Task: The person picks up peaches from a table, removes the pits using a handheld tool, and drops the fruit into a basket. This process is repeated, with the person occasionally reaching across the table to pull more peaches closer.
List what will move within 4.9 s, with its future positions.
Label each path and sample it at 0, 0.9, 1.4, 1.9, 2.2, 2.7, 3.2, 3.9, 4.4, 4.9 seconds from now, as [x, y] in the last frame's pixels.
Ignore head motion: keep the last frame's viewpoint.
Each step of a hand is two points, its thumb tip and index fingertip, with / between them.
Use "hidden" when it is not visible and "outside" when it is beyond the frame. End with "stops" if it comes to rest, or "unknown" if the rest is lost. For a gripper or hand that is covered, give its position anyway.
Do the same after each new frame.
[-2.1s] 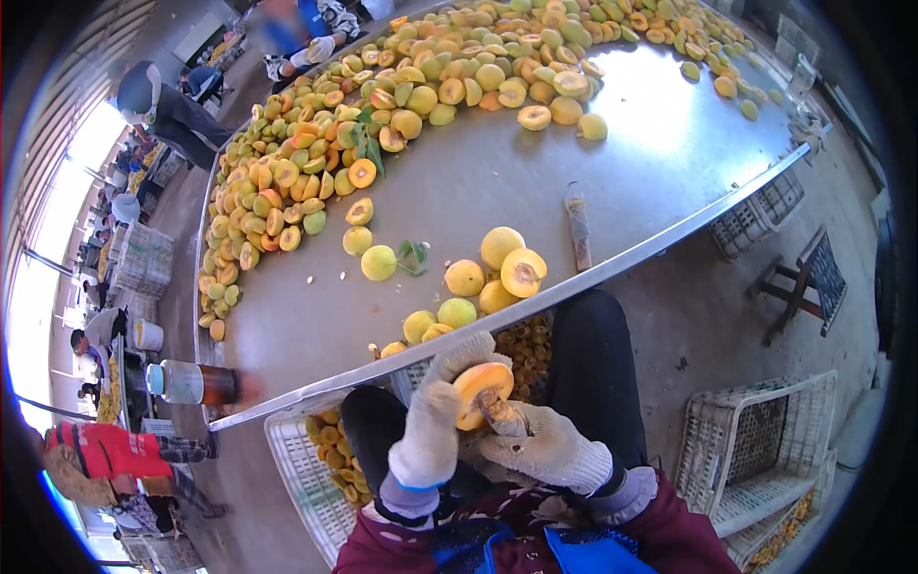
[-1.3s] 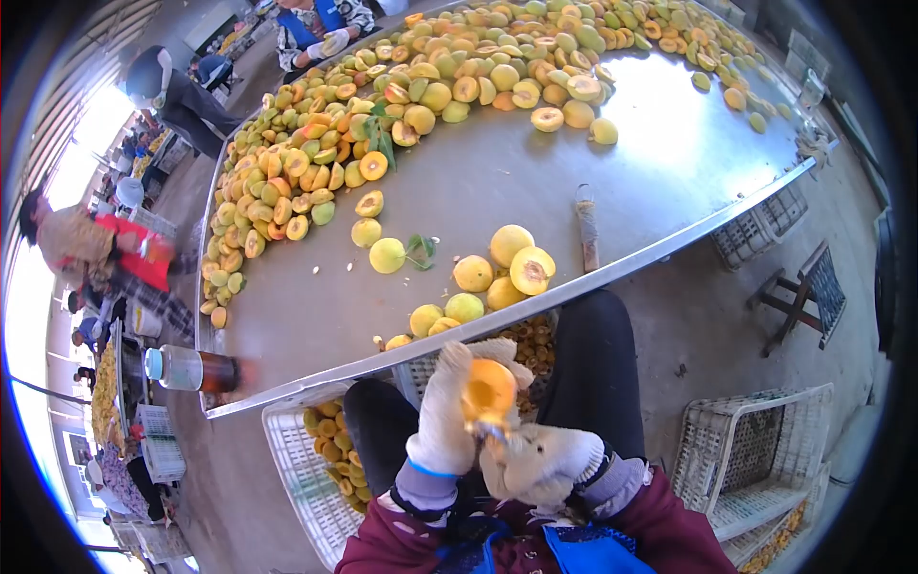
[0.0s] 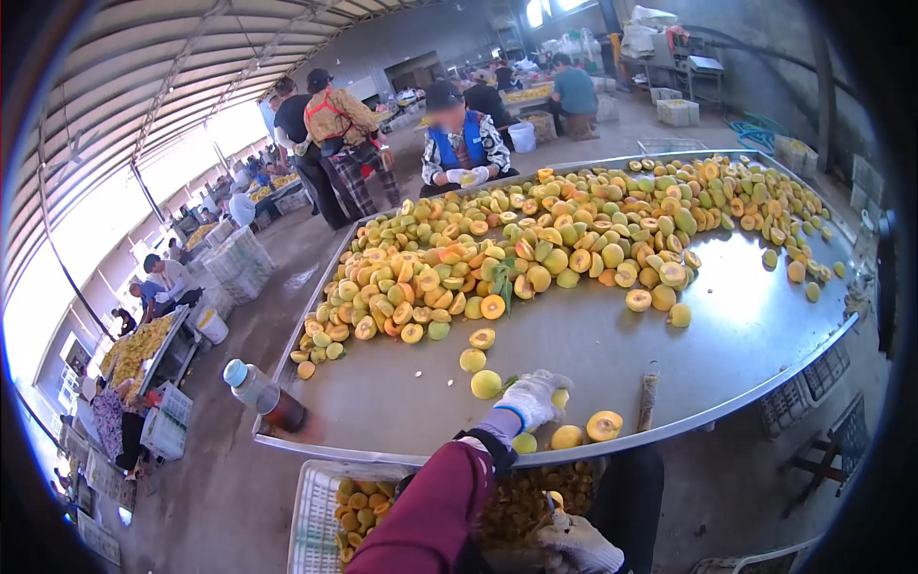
metal loop pitting tool: [555, 514] [534, 522] [537, 520] [539, 532] [545, 536] [537, 532] [540, 524] [552, 511] [541, 514] [542, 522]
yellow peach half: [558, 399] [511, 486] [532, 495] [559, 496] [560, 504] [547, 500] [462, 501] hidden hidden hidden
yellow peach half: [527, 416] [527, 416] [527, 416] [527, 416] [527, 416] [527, 416] [527, 416] [528, 416] [535, 498] [539, 496]
left hand: [558, 414]/[566, 381] [482, 467]/[514, 456] [504, 479]/[527, 457] [534, 500]/[544, 472] [544, 500]/[555, 485] [530, 494]/[545, 487] [437, 479]/[454, 474] [541, 408]/[539, 401] [532, 468]/[557, 479] [541, 502]/[546, 470]
right hand: [542, 530]/[549, 540] [515, 544]/[528, 537] [517, 535]/[534, 529] [518, 547]/[518, 548] [530, 559]/[524, 567] [537, 560]/[524, 564] [532, 558]/[524, 560] [534, 530]/[537, 534] [524, 530]/[536, 522] [522, 539]/[521, 541]

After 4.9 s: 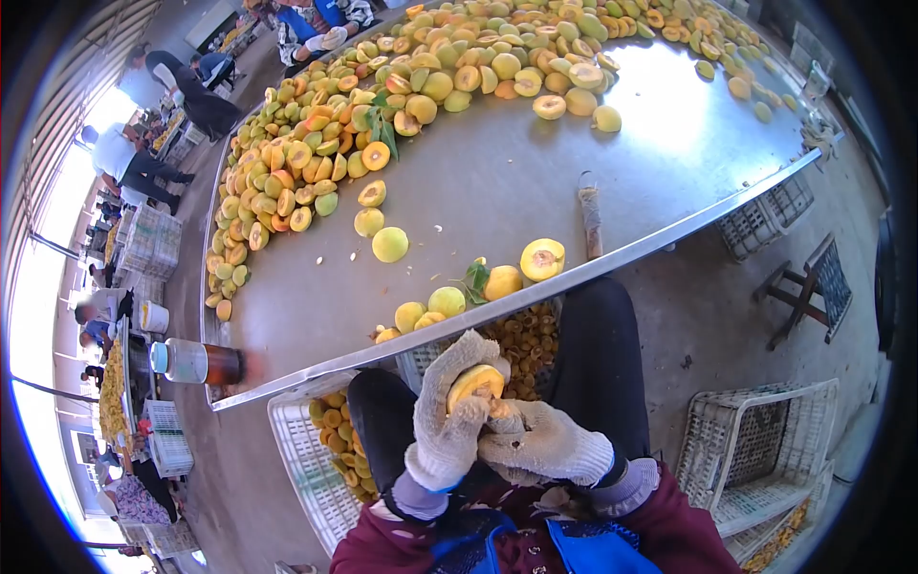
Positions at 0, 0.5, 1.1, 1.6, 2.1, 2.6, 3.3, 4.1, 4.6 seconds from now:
metal loop pitting tool: [498, 412] [505, 446] [488, 440] [519, 413] [506, 411] [481, 416] [483, 417] [508, 424] [506, 431]
yellow peach half: [475, 387] [464, 434] hidden hidden hidden hidden hidden hidden hidden
large yellow peach half: [542, 258] [542, 258] [542, 258] [534, 266] [457, 281] [438, 394] [459, 411] [455, 420] [459, 411]
left hand: [476, 401]/[475, 346] [497, 402]/[507, 389] [343, 389]/[333, 375] [539, 267]/[537, 243] [455, 278]/[449, 257] [404, 379]/[438, 347] [419, 395]/[462, 365] [471, 405]/[457, 371] [488, 404]/[477, 377]
right hand: [478, 443]/[481, 441] [494, 489]/[496, 493] [484, 461]/[485, 471] [509, 449]/[524, 448] [485, 440]/[495, 438] [466, 449]/[478, 427] [468, 446]/[487, 428] [478, 454]/[488, 447] [480, 481]/[478, 470]

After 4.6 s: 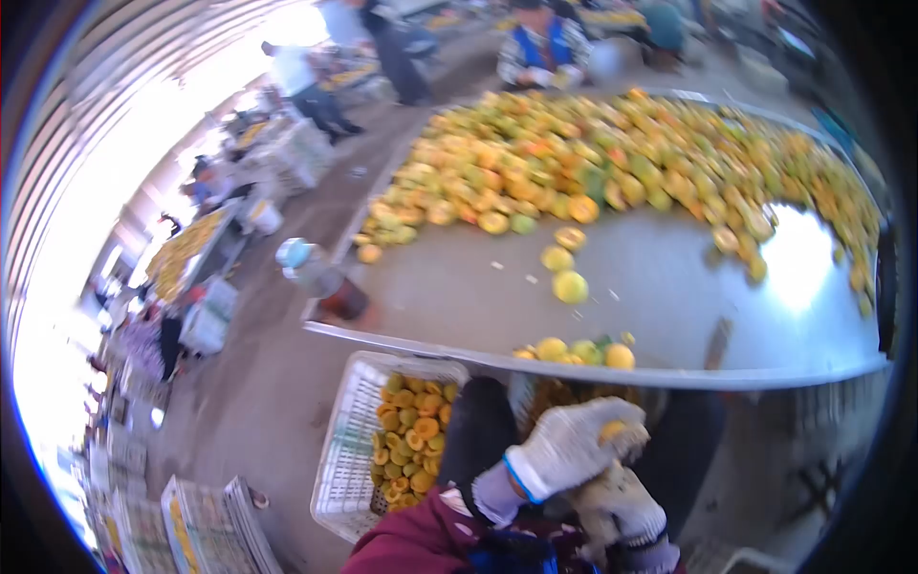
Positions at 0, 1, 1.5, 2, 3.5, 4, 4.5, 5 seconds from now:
metal loop pitting tool: [616, 467] [618, 474] [624, 476] [611, 452] [593, 452] [592, 454] [598, 482] [590, 460]
large yellow peach half: [614, 430] [636, 442] [622, 427] hidden hidden hidden hidden hidden
yellow peach half: [620, 357] [620, 357] [620, 357] [620, 357] [580, 412] [603, 431] [616, 461] hidden
left hand: [631, 435]/[631, 413] [631, 437]/[644, 428] [606, 396]/[628, 402] [527, 371]/[535, 357] [558, 372]/[599, 373] [594, 409]/[618, 403] [623, 419]/[635, 439] [513, 374]/[511, 358]
right hand: [584, 497]/[580, 490] [613, 506]/[594, 504] [618, 517]/[596, 520] [599, 492]/[595, 500] [577, 466]/[585, 458] [572, 475]/[581, 465] [579, 508]/[572, 516] [581, 491]/[580, 497]

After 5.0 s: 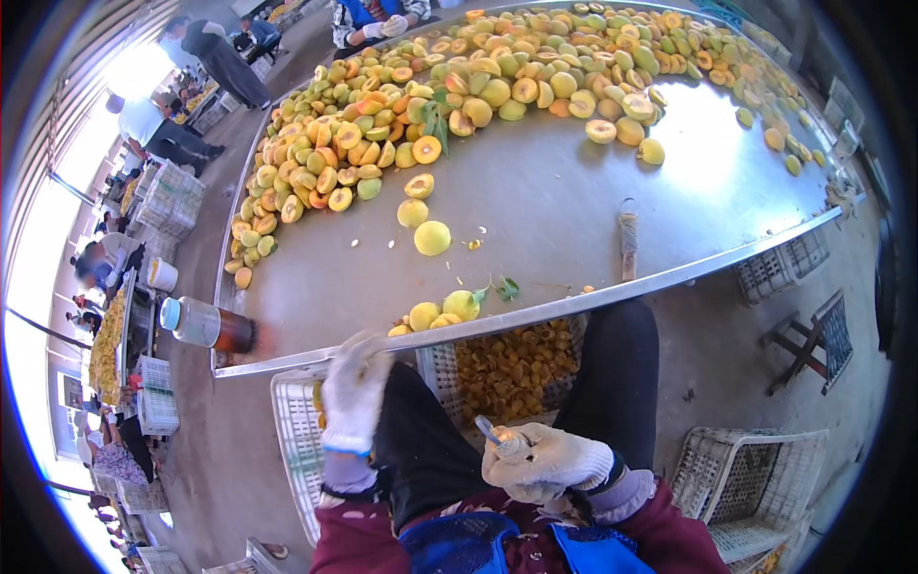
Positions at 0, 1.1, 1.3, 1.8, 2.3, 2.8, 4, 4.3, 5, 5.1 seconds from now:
metal loop pitting tool: [496, 436] [514, 401] [511, 408] [517, 412] [532, 437] [552, 442] [555, 451] [551, 408] [524, 405] [509, 407]
green peach half: [460, 306] [503, 376] [506, 386] [522, 393] hidden hidden [545, 418] [554, 380] [332, 393] hidden
left hand: [390, 360]/[382, 343] [465, 350]/[504, 337] [478, 364]/[515, 347] [484, 380]/[523, 359] [543, 391]/[557, 391] [551, 415]/[566, 389] [558, 409]/[581, 387] [543, 345]/[567, 344] [348, 384]/[346, 375] [353, 378]/[342, 366]
right hand: [495, 476]/[502, 478] [494, 426]/[511, 413] [491, 436]/[507, 420] [497, 444]/[506, 421] [524, 475]/[512, 475] [563, 474]/[528, 464] [572, 473]/[537, 471] [557, 454]/[537, 458] [500, 440]/[499, 422] [488, 447]/[486, 429]

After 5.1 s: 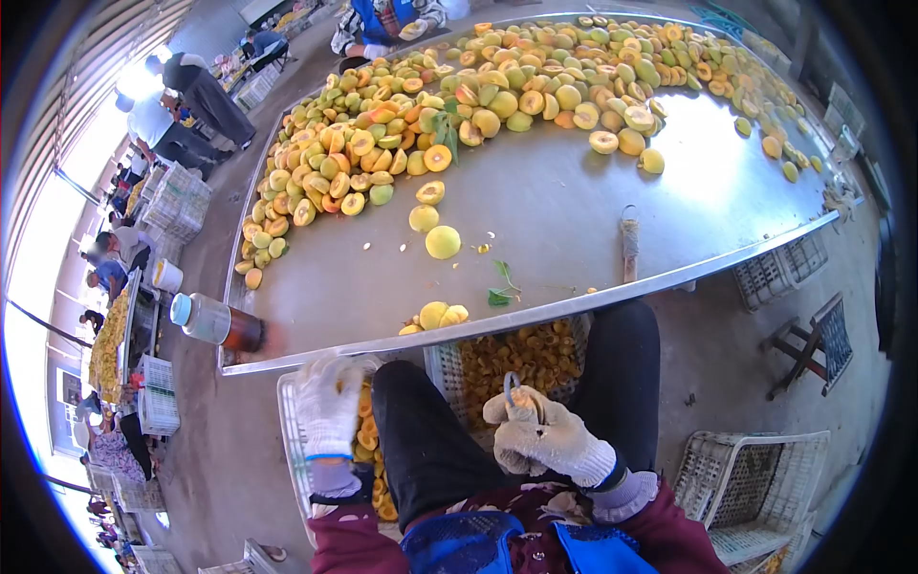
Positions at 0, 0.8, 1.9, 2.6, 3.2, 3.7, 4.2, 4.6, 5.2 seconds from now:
metal loop pitting tool: [518, 396] [510, 393] [508, 411] [522, 426] [526, 420] [529, 416] [531, 363] [542, 254] [538, 249]
yellow peach half: [435, 316] [471, 343] [503, 388] [522, 399] [527, 391] [530, 384] hidden hidden hidden
left hand: [365, 373]/[354, 362] [446, 307]/[493, 313] [499, 353]/[528, 359] [518, 371]/[541, 375] [562, 413]/[560, 381] [513, 345]/[553, 361] [328, 373]/[329, 373] [385, 276]/[376, 255] [451, 173]/[437, 159]
right hand: [499, 433]/[496, 418] [497, 415]/[510, 402] [506, 431]/[518, 415] [512, 458]/[514, 465] [525, 465]/[522, 473] [539, 458]/[518, 453] [521, 401]/[527, 407] [520, 269]/[524, 271] [512, 270]/[520, 274]

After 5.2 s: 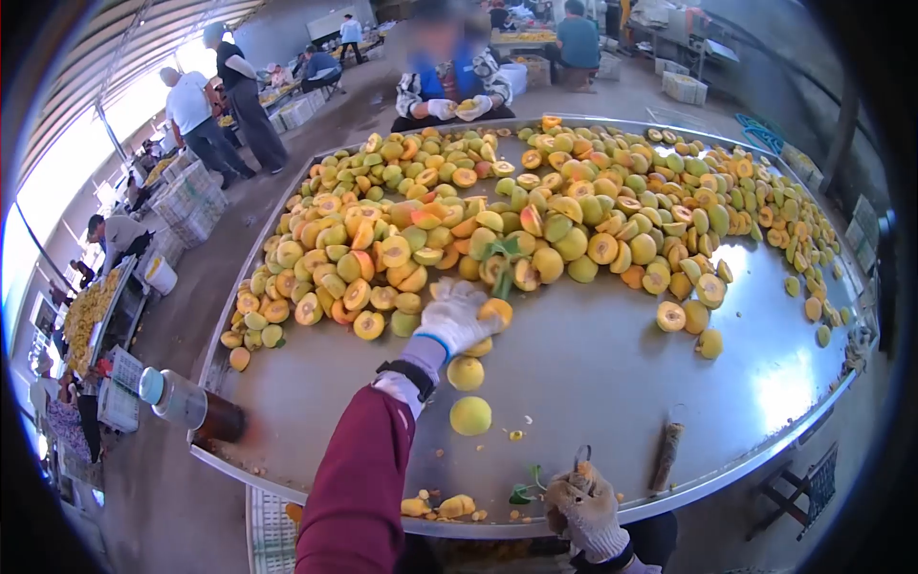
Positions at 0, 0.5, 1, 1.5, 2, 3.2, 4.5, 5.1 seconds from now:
metal loop pitting tool: [584, 468] [583, 469] [583, 469] [579, 469] [576, 469] [570, 474] [633, 477] [623, 476]
orange peach half: [495, 313] [529, 435] [529, 435] [529, 435] [529, 435] hidden hidden hidden
yellow peach half: hidden hidden hidden hidden hidden hidden [598, 425] [574, 424]
left hand: [497, 327]/[482, 299] [385, 291]/[365, 269] [340, 298]/[313, 271] [437, 370]/[441, 351] [471, 302]/[453, 277] [532, 429]/[543, 389] [588, 442]/[606, 408] [593, 437]/[584, 404]
right hand: [550, 488]/[556, 489] [553, 482]/[563, 485] [553, 481]/[559, 486] [550, 486]/[557, 485] [548, 486]/[555, 487] [551, 490]/[557, 475] [608, 486]/[605, 485] [592, 488]/[598, 479]

